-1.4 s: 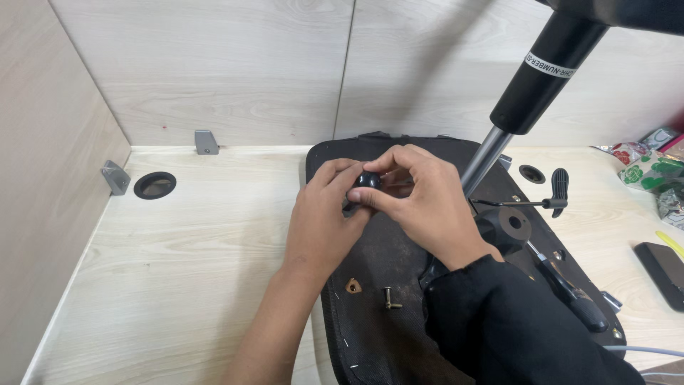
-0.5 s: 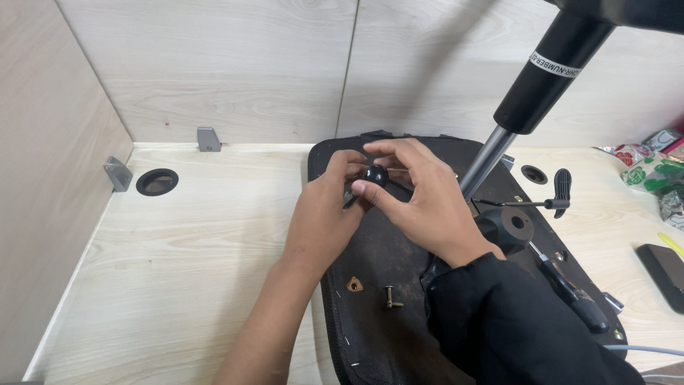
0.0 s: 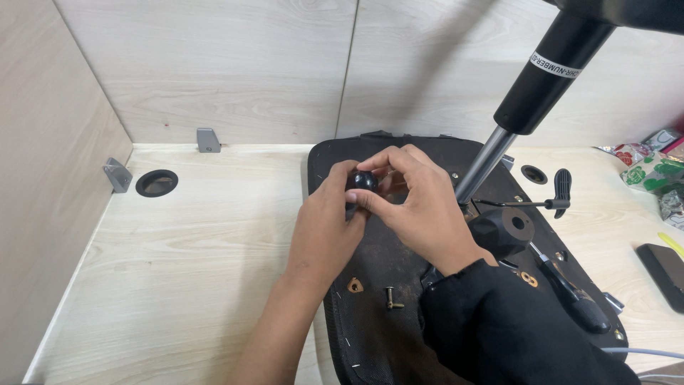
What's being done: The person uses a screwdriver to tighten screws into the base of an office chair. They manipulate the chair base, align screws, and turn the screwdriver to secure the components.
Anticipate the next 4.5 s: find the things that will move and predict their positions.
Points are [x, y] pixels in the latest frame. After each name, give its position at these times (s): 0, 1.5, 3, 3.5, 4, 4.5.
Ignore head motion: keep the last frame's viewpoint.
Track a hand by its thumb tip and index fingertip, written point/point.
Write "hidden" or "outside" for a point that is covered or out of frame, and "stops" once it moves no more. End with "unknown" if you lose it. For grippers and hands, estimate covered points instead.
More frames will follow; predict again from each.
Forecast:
left hand: [370, 202]/[360, 173] [368, 196]/[360, 169] [363, 189]/[355, 156] [369, 207]/[360, 168] [365, 199]/[359, 163] [363, 194]/[361, 169]
right hand: [353, 196]/[363, 175] [360, 193]/[353, 158] [360, 192]/[350, 165] [352, 201]/[369, 178] [354, 197]/[370, 180] [367, 188]/[354, 167]

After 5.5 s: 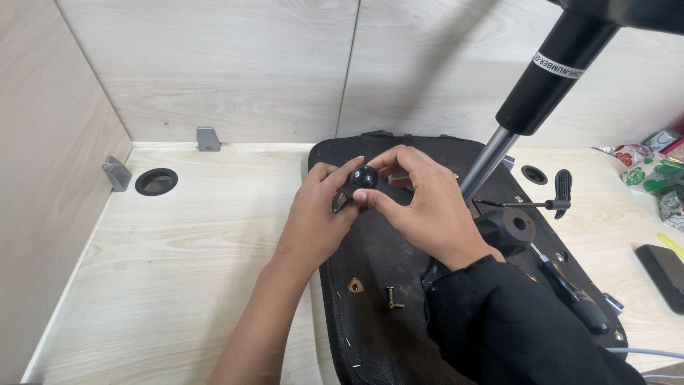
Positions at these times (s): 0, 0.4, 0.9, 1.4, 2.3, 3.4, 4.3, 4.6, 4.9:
black-handled Phillips screwdriver: [357, 185] [368, 182] [385, 182] [397, 172] [372, 178] [378, 175] [385, 176] stops
left hand: [365, 202]/[361, 158] [366, 198]/[365, 169] [341, 225]/[328, 183] [348, 249]/[336, 206] [352, 246]/[329, 216] [345, 226]/[335, 216] [344, 219]/[334, 220] [342, 214]/[333, 218] [342, 210]/[334, 215]
right hand: [355, 194]/[370, 171] [358, 193]/[363, 163] [391, 168]/[398, 146] [407, 156]/[414, 137] [381, 166]/[388, 151] [387, 160]/[396, 145] [392, 163]/[402, 148] stops

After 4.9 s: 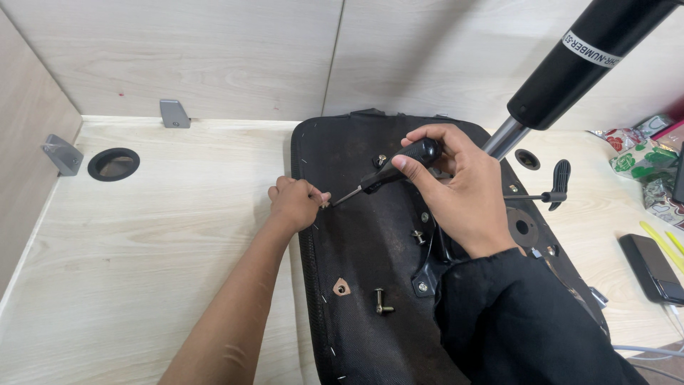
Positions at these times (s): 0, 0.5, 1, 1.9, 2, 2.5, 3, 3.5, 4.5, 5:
black-handled Phillips screwdriver: [384, 174] [398, 195] [378, 257] [425, 276] [426, 276] [426, 269] [421, 276] [420, 276] [435, 281] [532, 269]
short metal screw: [325, 202] hidden hidden hidden hidden hidden hidden hidden [372, 268] [372, 268]
left hand: [328, 196]/[319, 201] [344, 226]/[340, 226] [357, 264]/[353, 233] [406, 277]/[354, 217] [411, 290]/[353, 220] [397, 289]/[369, 235] [388, 275]/[386, 254] [397, 289]/[382, 249] [388, 265]/[366, 232] [342, 289]/[298, 269]
right hand: [397, 161]/[410, 143] [412, 194]/[425, 176] [394, 298]/[399, 250] [429, 301]/[441, 296] [429, 301]/[441, 295] [428, 296]/[437, 288] [426, 299]/[439, 297] [426, 303]/[439, 297] [438, 306]/[449, 306] [503, 273]/[510, 257]

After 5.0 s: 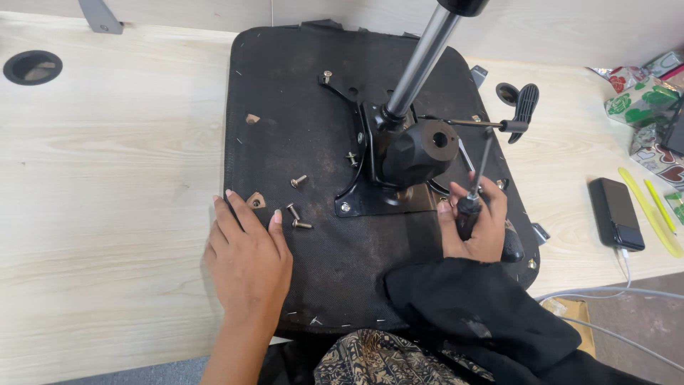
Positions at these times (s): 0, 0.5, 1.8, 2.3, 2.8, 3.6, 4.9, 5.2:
black-handled Phillips screwdriver: [472, 196] [484, 188] [463, 177] [501, 172] [546, 191] [524, 173] [637, 93] [570, 118]
upturned black office chair seat with column: [377, 169] [379, 178] [375, 182] [369, 187] [361, 202] [354, 187] [365, 193] [365, 193]
left hand: [276, 216]/[228, 194] [249, 212]/[228, 251] [250, 229]/[218, 267] [251, 225]/[219, 255] [227, 230]/[203, 258] [216, 231]/[186, 267] [266, 212]/[229, 200] [425, 197]/[372, 207]
right hand: [443, 200]/[453, 185] [450, 193]/[456, 179] [433, 199]/[435, 179] [463, 198]/[473, 161] [506, 214]/[505, 199] [499, 194]/[488, 196] [607, 118]/[581, 127] [561, 149]/[556, 155]

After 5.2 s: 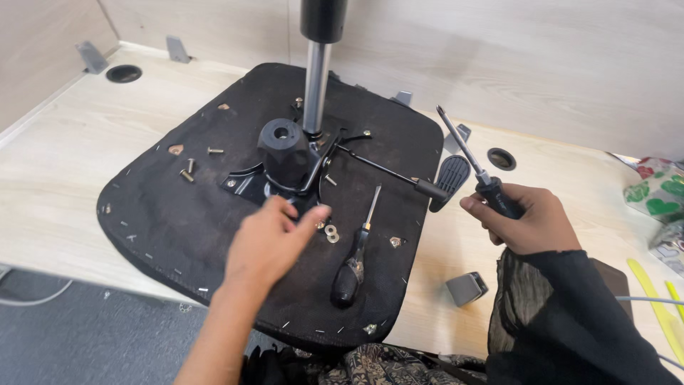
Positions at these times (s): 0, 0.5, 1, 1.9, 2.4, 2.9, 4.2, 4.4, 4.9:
black-handled Phillips screwdriver: [484, 179] [462, 189] [500, 193] [503, 213] [467, 253] [468, 290] [457, 307] [458, 306] [458, 322]
worn black flathead screwdriver: [357, 249] [352, 216] [344, 228] [249, 196] [233, 199] stops
left hand: [320, 218]/[285, 221] [333, 243]/[318, 221] [312, 240]/[300, 214] [244, 216]/[210, 209] [275, 234]/[248, 206] [398, 323]/[430, 290] [446, 320]/[448, 309] [447, 323]/[445, 307] [473, 346]/[437, 317]
right hand: [470, 206]/[477, 215] [491, 225]/[495, 199] [537, 189]/[548, 168] [533, 196]/[540, 171] [487, 225]/[496, 201] [465, 269]/[477, 247] [441, 301]/[452, 272] [443, 302]/[455, 272] [463, 339]/[452, 264]

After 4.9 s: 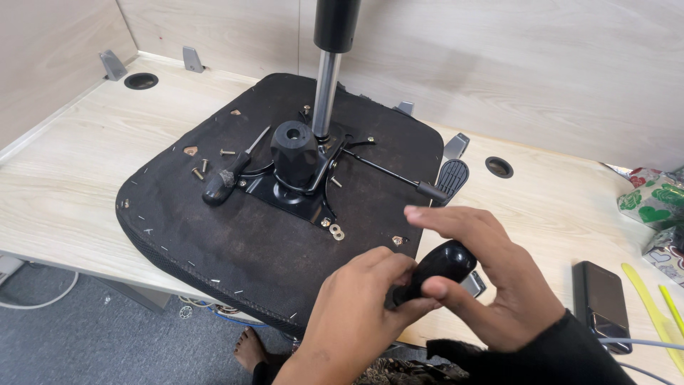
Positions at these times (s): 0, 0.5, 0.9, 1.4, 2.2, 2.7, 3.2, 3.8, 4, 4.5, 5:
black-handled Phillips screwdriver: [425, 277] [423, 281] [418, 285] [426, 282] [428, 267] [435, 266] [437, 291] [434, 275] [435, 287] [428, 265] [429, 263]
left hand: [439, 302]/[410, 279] [434, 309]/[408, 285] [437, 304]/[409, 264] [465, 307]/[432, 252] [460, 280]/[445, 283] [460, 287]/[449, 275] [467, 296]/[462, 284] [452, 297]/[450, 297] [455, 302]/[451, 303] [443, 287]/[430, 260] [446, 290]/[425, 258]
right hand: [426, 288]/[421, 220] [448, 283]/[420, 254] [438, 290]/[416, 258] [440, 289]/[421, 259] [449, 270]/[414, 229] [429, 282]/[412, 251] [465, 223]/[477, 285] [453, 215]/[430, 253] [453, 209]/[452, 269] [431, 266]/[419, 243] [443, 273]/[439, 204]

